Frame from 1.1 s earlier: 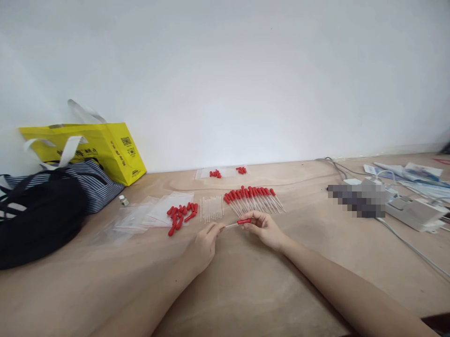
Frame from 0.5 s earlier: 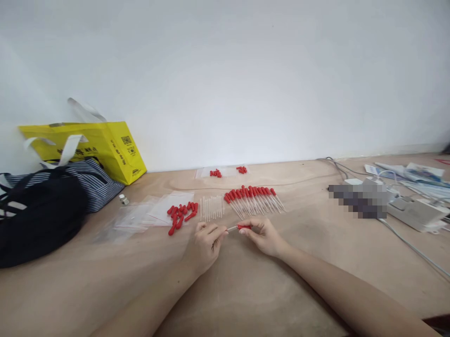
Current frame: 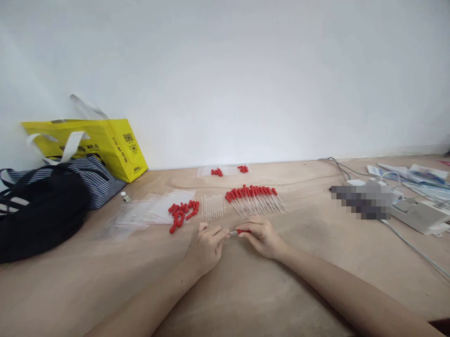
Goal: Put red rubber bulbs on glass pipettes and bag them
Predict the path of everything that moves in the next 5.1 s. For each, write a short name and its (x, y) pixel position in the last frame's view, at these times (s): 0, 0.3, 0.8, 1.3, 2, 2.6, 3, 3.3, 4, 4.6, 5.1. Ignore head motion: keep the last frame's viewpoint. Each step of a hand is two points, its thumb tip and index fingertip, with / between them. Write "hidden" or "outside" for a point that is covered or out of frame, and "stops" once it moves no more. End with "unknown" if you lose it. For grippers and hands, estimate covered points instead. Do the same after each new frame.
red rubber bulb: (243, 231) (243, 233) (244, 234) (243, 228) (249, 215) (235, 191) (234, 191) hidden hidden hidden hidden
clear glass pipette: (231, 233) (231, 234) (231, 236) (230, 230) (232, 219) hidden hidden hidden hidden hidden hidden
red rubber bulb: (191, 214) (191, 214) (191, 214) (191, 214) (191, 214) (191, 214) (197, 213) (202, 213) (257, 221) (255, 223) (256, 225)
left hand: (224, 235)/(228, 240) (224, 236)/(227, 243) (225, 236)/(228, 244) (226, 232)/(230, 235) (224, 226)/(227, 217) (188, 222)/(184, 219) (191, 216)/(189, 216) (201, 215)/(200, 216) (206, 219)/(203, 221) (197, 217)/(195, 219) (212, 236)/(211, 236)
right hand: (241, 234)/(235, 234) (239, 237)/(232, 236) (235, 238)/(238, 240) (234, 240)/(235, 232) (241, 217)/(241, 215) (233, 196)/(237, 187) (232, 196)/(238, 191) (218, 205)/(218, 201) (255, 224)/(250, 223) (252, 225)/(247, 224) (252, 227)/(253, 230)

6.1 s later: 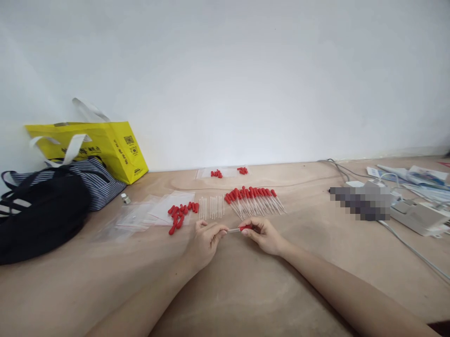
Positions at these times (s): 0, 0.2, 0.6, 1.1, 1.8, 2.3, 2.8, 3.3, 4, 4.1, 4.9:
red rubber bulb: (245, 227) (245, 229) (246, 231) (241, 232) (246, 228) (244, 212) (244, 189) hidden hidden hidden hidden
left hand: (224, 230)/(228, 234) (225, 230)/(228, 234) (226, 234)/(230, 238) (223, 234)/(230, 239) (225, 232)/(228, 237) (226, 227)/(231, 229) (194, 219)/(188, 209) (193, 214)/(193, 209) (196, 206)/(198, 205) (197, 205)/(198, 203) (222, 228)/(218, 226)
right hand: (242, 232)/(239, 231) (242, 232)/(239, 231) (239, 235)/(239, 235) (234, 236)/(233, 237) (237, 234)/(239, 231) (236, 218)/(232, 216) (241, 193)/(245, 188) (228, 198)/(230, 201) (224, 205)/(225, 208) (224, 203)/(226, 207) (248, 228)/(245, 230)

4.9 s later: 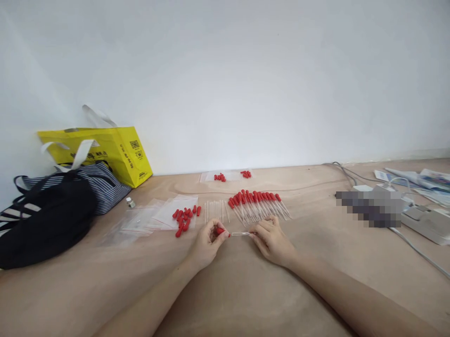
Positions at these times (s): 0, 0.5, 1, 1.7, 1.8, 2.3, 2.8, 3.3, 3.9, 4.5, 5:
red rubber bulb: (220, 231) (224, 230) (224, 232) (229, 236) (229, 236) (232, 242) (232, 238) (231, 238) (233, 244) (227, 233) (230, 234)
left hand: (227, 233)/(223, 232) (224, 231)/(229, 225) (229, 233)/(232, 231) (230, 236)/(234, 237) (230, 237)/(234, 238) (233, 242)/(237, 242) (233, 240)/(236, 237) (233, 238)/(235, 238) (234, 242)/(238, 246) (232, 234)/(232, 221) (231, 233)/(234, 236)
right hand: (253, 234)/(250, 236) (257, 232)/(246, 229) (254, 234)/(245, 232) (254, 237)/(244, 236) (254, 237)/(244, 237) (252, 238)/(249, 240) (252, 237)/(250, 237) (250, 240)/(246, 240) (253, 243)/(245, 243) (244, 232)/(243, 233) (250, 232)/(244, 233)

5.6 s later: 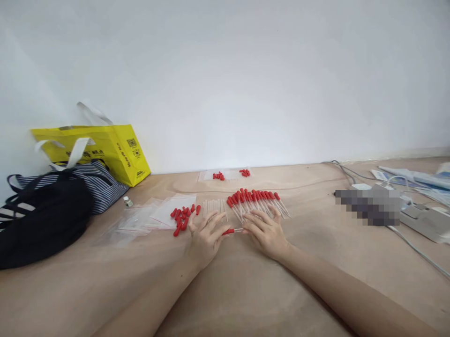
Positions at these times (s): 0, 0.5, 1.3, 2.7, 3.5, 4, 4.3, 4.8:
red rubber bulb: hidden hidden hidden (220, 228) (224, 233) (224, 233) (227, 237) (229, 240)
clear glass pipette: hidden hidden hidden (242, 228) (241, 231) (240, 231) (239, 235) (237, 239)
left hand: (228, 230)/(233, 228) (220, 231)/(222, 216) (217, 231)/(217, 220) (224, 229)/(223, 229) (232, 233)/(234, 231) (231, 233)/(234, 231) (231, 238)/(233, 239) (235, 242)/(235, 245)
right hand: (245, 229)/(244, 229) (257, 208)/(256, 212) (256, 202)/(256, 202) (260, 232)/(244, 227) (250, 233)/(244, 235) (250, 235)/(242, 236) (253, 237)/(243, 237) (249, 241)/(238, 239)

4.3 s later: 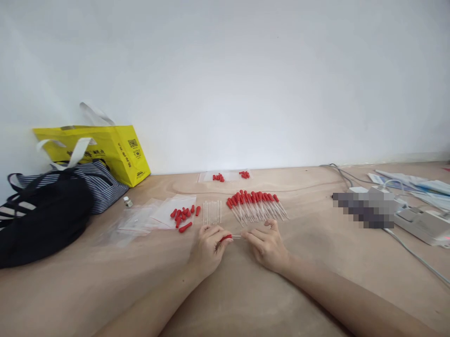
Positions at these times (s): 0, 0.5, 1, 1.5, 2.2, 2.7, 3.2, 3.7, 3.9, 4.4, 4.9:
red rubber bulb: (185, 227) (185, 227) (185, 227) (185, 227) (185, 227) (187, 226) (193, 222) (212, 228) (224, 234) (223, 232) (226, 237)
clear glass pipette: hidden hidden hidden hidden hidden hidden hidden (236, 219) (244, 228) (236, 233) (234, 238)
left hand: (231, 239)/(232, 240) (234, 243)/(235, 246) (232, 241)/(234, 243) (231, 238)/(233, 238) (192, 225)/(185, 214) (188, 226)/(186, 227) (193, 223)/(192, 225) (212, 230)/(217, 230) (225, 236)/(228, 235) (226, 233)/(228, 233) (227, 237)/(228, 242)
right hand: (252, 238)/(242, 238) (249, 242)/(237, 240) (250, 237)/(243, 239) (244, 236)/(242, 237) (271, 207)/(268, 205) (251, 208)/(251, 210) (222, 207)/(225, 210) (244, 221)/(238, 222) (256, 233)/(242, 227) (245, 238)/(234, 233) (248, 241)/(236, 240)

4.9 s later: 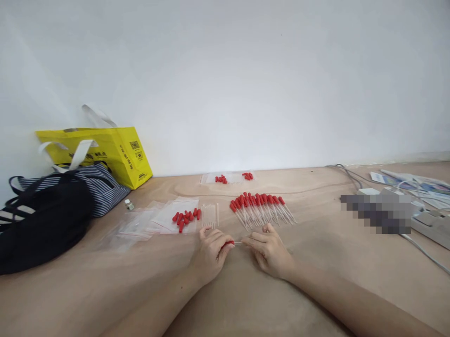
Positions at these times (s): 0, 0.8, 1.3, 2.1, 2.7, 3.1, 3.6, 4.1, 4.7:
red rubber bulb: (230, 242) (233, 247) (231, 244) (227, 203) stops
clear glass pipette: (239, 243) (241, 246) (238, 243) hidden hidden hidden (234, 217) stops
red rubber bulb: hidden hidden hidden hidden hidden hidden (211, 225) (227, 235) (228, 239)
clear glass pipette: hidden hidden hidden hidden hidden hidden (246, 228) (244, 234) (239, 238)
left hand: (231, 242)/(232, 247) (236, 248)/(236, 251) (232, 243)/(234, 247) (186, 226)/(180, 217) (187, 219)/(188, 218) (190, 223)/(195, 219) (209, 229)/(217, 220) (231, 237)/(233, 234) (231, 239)/(232, 241)
right hand: (253, 246)/(241, 246) (255, 247)/(244, 251) (246, 244)/(239, 245) (231, 217)/(230, 217) (220, 211)/(223, 213) (220, 212)/(221, 214) (259, 233)/(247, 226) (253, 237)/(246, 238) (255, 240)/(244, 244)

